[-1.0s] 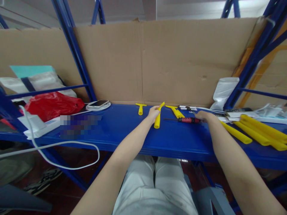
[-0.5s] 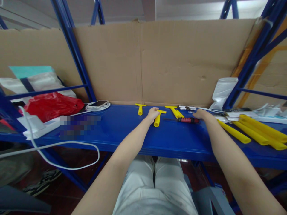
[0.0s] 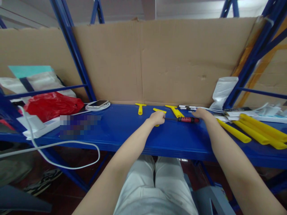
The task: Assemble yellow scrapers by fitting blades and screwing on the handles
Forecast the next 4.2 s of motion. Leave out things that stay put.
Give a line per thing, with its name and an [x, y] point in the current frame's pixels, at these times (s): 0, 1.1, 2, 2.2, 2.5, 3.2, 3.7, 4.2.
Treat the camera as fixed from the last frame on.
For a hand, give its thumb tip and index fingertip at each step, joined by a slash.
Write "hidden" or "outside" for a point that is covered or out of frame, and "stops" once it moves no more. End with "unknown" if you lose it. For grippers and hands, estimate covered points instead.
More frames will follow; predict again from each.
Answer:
yellow scraper: [158, 115] [160, 118] [160, 118] [160, 118] [160, 118] [160, 117] [153, 109] [150, 108]
black and white packaging card: [187, 107] [183, 107] [169, 105] [169, 104] [169, 102] [169, 103] [170, 101] [168, 103]
left hand: [162, 118]/[164, 119] [163, 115]/[166, 113] [162, 110]/[163, 111] [161, 110]/[162, 108] [160, 111]/[158, 108] [164, 115]/[162, 115] [154, 105]/[154, 105] [148, 104]/[149, 104]

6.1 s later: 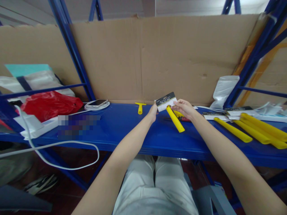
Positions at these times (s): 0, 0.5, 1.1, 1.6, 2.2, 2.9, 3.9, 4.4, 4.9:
yellow scraper: [173, 116] [176, 116] [177, 118] [172, 113] [171, 113] [171, 112] [193, 104] [191, 104] [191, 106]
black and white packaging card: [166, 102] [166, 102] [164, 106] [160, 106] [160, 106] [163, 106] [188, 94] [186, 95] [185, 96]
red and black screwdriver: [185, 119] [185, 119] [185, 119] [185, 119] [185, 119] [185, 119] [185, 119] [184, 119] [167, 120]
left hand: [157, 100]/[162, 102] [154, 96]/[163, 101] [163, 104]/[162, 103] [159, 105]/[159, 104] [159, 105]/[158, 103] [156, 106]/[155, 103] [171, 120]/[174, 115] [169, 119]/[171, 119] [159, 112]/[157, 112]
right hand: [173, 102]/[176, 103] [174, 102]/[175, 103] [171, 106]/[170, 103] [165, 112]/[165, 106] [166, 113]/[163, 109] [168, 112]/[164, 110] [189, 102]/[186, 99] [188, 103]/[185, 101] [187, 104]/[184, 102]

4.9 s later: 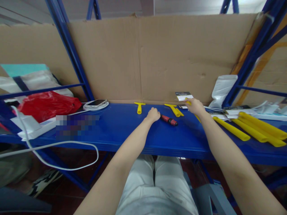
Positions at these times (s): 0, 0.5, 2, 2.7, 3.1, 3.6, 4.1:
yellow scraper: [190, 105] [189, 105] hidden [229, 123] stops
black and white packaging card: [184, 96] [183, 97] hidden [213, 111] stops
red and black screwdriver: [167, 119] [167, 120] [174, 116] [171, 115] [170, 116] [171, 116] [172, 117]
left hand: [158, 112]/[156, 112] [157, 114]/[158, 113] [159, 114]/[160, 111] [160, 113]/[161, 111] [160, 113]/[162, 111] [160, 112]/[162, 110] [165, 116]/[170, 105]

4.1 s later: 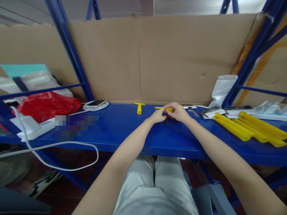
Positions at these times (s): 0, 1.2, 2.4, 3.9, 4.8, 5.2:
yellow scraper handle: [168, 110] [166, 108] [176, 106] [160, 112] stops
left hand: [165, 116]/[170, 105] [168, 110]/[169, 105] [171, 113]/[169, 108] [164, 112]/[165, 108] [165, 113]/[164, 109] [166, 114]/[166, 110]
right hand: [168, 110]/[166, 109] [167, 109]/[166, 106] [178, 102]/[175, 97] [172, 108]/[169, 107] [192, 106]/[191, 106] [192, 112]/[198, 110]

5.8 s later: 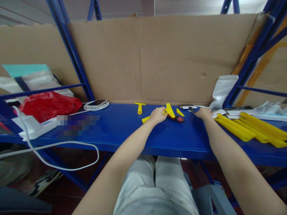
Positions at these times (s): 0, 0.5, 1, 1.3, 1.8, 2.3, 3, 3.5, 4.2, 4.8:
metal scraper blade: [194, 112] [189, 108] [173, 108] [172, 102] [168, 105] [169, 104] [169, 105] [170, 105] [178, 110] [174, 108]
left hand: [166, 114]/[166, 111] [166, 114]/[166, 110] [166, 112]/[166, 109] [165, 112]/[164, 109] [165, 111]/[164, 105] [165, 110]/[168, 104] [165, 111]/[169, 105] [165, 111]/[169, 105] [171, 114]/[176, 107] [168, 112]/[172, 106]
right hand: [192, 112]/[198, 110] [189, 107]/[189, 108] [172, 109]/[172, 110] [175, 104]/[177, 105] [171, 108]/[173, 110] [171, 107]/[173, 109] [172, 108]/[171, 110] [172, 108]/[172, 109] [175, 106]/[176, 107] [180, 115]/[182, 116]

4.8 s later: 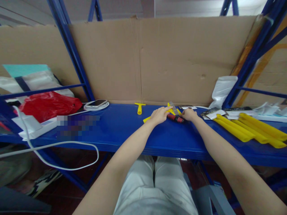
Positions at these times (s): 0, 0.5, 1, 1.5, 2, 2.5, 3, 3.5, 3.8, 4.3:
yellow clamp plate: [179, 112] [180, 112] [187, 107] [185, 108] [181, 105] [173, 108] stops
right hand: [179, 115]/[182, 116] [182, 115]/[183, 117] [188, 101]/[188, 102] [185, 103]/[185, 104] [179, 103]/[180, 103] [170, 105]/[173, 108] [170, 106]/[174, 109] [178, 103]/[180, 104] [192, 110]/[188, 109] [192, 114]/[188, 111]

